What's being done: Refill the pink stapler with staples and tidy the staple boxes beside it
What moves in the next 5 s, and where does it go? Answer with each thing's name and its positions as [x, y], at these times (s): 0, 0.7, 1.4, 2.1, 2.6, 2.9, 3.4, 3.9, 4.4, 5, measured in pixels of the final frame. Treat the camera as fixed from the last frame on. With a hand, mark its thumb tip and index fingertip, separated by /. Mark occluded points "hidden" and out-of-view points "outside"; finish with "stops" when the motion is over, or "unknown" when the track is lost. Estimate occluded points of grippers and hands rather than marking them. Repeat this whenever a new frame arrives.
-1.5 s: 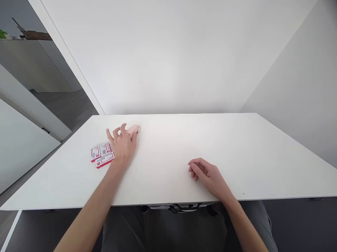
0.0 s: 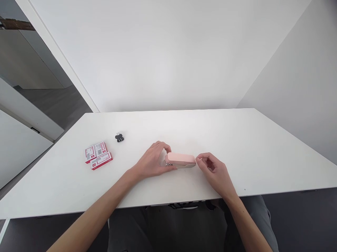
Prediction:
pink stapler: [181, 160] [181, 162] [182, 162] [186, 162] [189, 162] [190, 162] [189, 163] [188, 164] [192, 170] [192, 170]
red and white staple box: [101, 161] [101, 161] [101, 161] [101, 161] [101, 161] [101, 161] [101, 161] [101, 161] [101, 161] [114, 165]
left hand: [176, 169]/[171, 155] [178, 168]/[173, 168] [179, 168]/[176, 171] [181, 171]/[181, 170] [182, 174]/[175, 171] [181, 175]/[177, 169] [182, 175]/[178, 169] [178, 161]/[175, 160] [160, 153]/[160, 156] [118, 176]/[118, 164]
right hand: [197, 159]/[197, 163] [181, 167]/[180, 157] [181, 167]/[182, 163] [187, 165]/[186, 164] [188, 165]/[185, 157] [189, 165]/[186, 157] [185, 170]/[186, 160] [203, 161]/[191, 154] [215, 152]/[202, 151] [216, 155]/[209, 157]

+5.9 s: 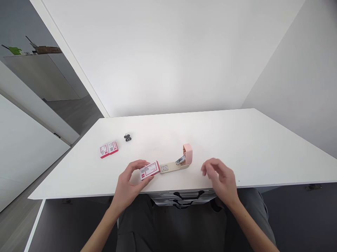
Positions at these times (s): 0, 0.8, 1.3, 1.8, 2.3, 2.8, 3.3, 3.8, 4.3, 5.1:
red and white staple box: [150, 170] [157, 168] [149, 156] [146, 159] [146, 156] [152, 156] [150, 159] [150, 164] [126, 158] [115, 156]
left hand: [151, 175]/[146, 165] [158, 172]/[153, 160] [147, 162]/[145, 152] [143, 160]/[141, 153] [143, 158]/[141, 152] [131, 161]/[143, 154] [139, 162]/[147, 155] [142, 166]/[146, 155] [120, 160]/[121, 157] [150, 168]/[146, 163]
right hand: [207, 164]/[204, 170] [165, 175]/[160, 168] [158, 162]/[151, 160] [159, 167]/[147, 165] [157, 160]/[149, 161] [159, 157]/[158, 158] [156, 160]/[154, 150] [157, 164]/[153, 154] [197, 175]/[192, 160] [214, 154]/[211, 153]

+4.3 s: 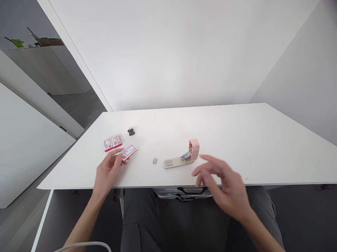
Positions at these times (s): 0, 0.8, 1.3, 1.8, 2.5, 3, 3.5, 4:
red and white staple box: [128, 152] [118, 150] stops
small silver strip of staples: [155, 161] [155, 161] [158, 157] [184, 154] [185, 153] [185, 155] hidden hidden
left hand: [123, 153]/[124, 150] [154, 162]/[149, 157] [157, 157]/[157, 157] [181, 155]/[183, 155] [183, 155]/[184, 155] [183, 157]/[184, 157] [184, 159]/[184, 153] [181, 158]/[182, 157]
right hand: [203, 171]/[199, 155] [220, 149]/[216, 148] [220, 151]/[216, 150] [220, 150]/[216, 150] [220, 150]/[216, 150] [220, 150]/[216, 150] [219, 150]/[216, 150] [190, 155]/[187, 147]

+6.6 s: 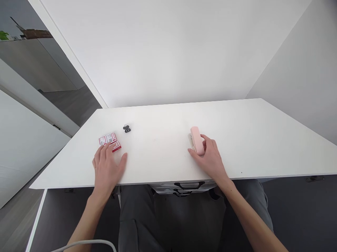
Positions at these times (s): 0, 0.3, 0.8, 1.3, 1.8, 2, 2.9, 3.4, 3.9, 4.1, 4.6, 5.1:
pink stapler: [196, 141] [194, 139] [198, 134] stops
red and white staple box: [115, 147] [122, 149] [158, 144] [165, 144] [186, 138] [190, 137] [193, 141] stops
red and white staple box: [103, 140] [103, 140] [103, 140] [103, 140] [103, 140] [103, 140] [104, 140] [107, 142] [178, 138] [181, 138] [188, 135] [189, 136]
red and white staple box: [111, 137] [111, 137] [111, 137] [111, 137] [111, 137] [111, 137] [112, 138] [116, 138] [186, 137] [189, 137] [193, 138] [190, 142]
left hand: [125, 153]/[118, 144] [129, 158]/[122, 147] [160, 157]/[161, 145] [166, 156]/[164, 140] [188, 146]/[186, 132] [192, 146]/[189, 130] [117, 141]/[110, 130] [120, 143]/[111, 132] [188, 146]/[184, 127] [192, 147]/[188, 127] [200, 148]/[195, 121] [180, 130]/[179, 124]
right hand: [191, 149]/[200, 136] [193, 149]/[198, 137] [197, 143]/[200, 134] [194, 146]/[200, 132] [194, 147]/[199, 132] [195, 148]/[198, 131] [206, 135]/[205, 132] stops

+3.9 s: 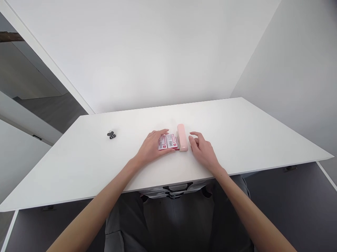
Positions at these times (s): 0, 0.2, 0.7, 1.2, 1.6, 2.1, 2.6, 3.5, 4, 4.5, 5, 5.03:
red and white staple box: [163, 143] [166, 143] [172, 139] [175, 140] stops
red and white staple box: [172, 141] [174, 141] [178, 142] [175, 146] stops
black binder clips: [112, 135] [112, 135] [112, 135] [112, 135] [112, 135] [112, 135] [112, 135] [112, 135] [112, 135] [112, 135] [135, 133] [139, 133]
left hand: [173, 151]/[169, 131] [177, 151]/[173, 131] [185, 152]/[178, 125] [165, 135]/[164, 129] [173, 140]/[171, 133] [172, 140]/[171, 133] [175, 155]/[170, 129] [175, 154]/[170, 131] [172, 149]/[167, 129] [114, 136]/[114, 132] [134, 135]/[137, 131] [138, 134]/[141, 130]

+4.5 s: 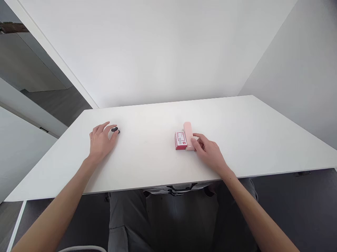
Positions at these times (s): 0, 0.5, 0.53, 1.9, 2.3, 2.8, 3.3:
pink stapler: [189, 135] [189, 135] [189, 135] [189, 135] [189, 135] [189, 135] [208, 133]
red and white staple box: [181, 148] [181, 148] [181, 148] [181, 148] [181, 148] [181, 148] [200, 145]
red and white staple box: [181, 139] [181, 139] [181, 139] [181, 139] [181, 139] [181, 139] [199, 136]
red and white staple box: [181, 146] [181, 146] [181, 146] [181, 146] [181, 146] [181, 146] [200, 143]
black binder clips: [115, 130] [139, 129] [143, 129] [178, 130] [178, 130] [178, 130] [193, 128]
left hand: [118, 131]/[118, 127] [138, 131]/[141, 127] [142, 131]/[145, 126] [142, 127]/[141, 122] [136, 129]/[138, 124] stops
right hand: [193, 140]/[191, 138] [193, 139]/[190, 138] [193, 139]/[190, 137] [197, 144]/[192, 142] [148, 149]/[152, 135] [156, 134]/[164, 124] [174, 129]/[180, 120]

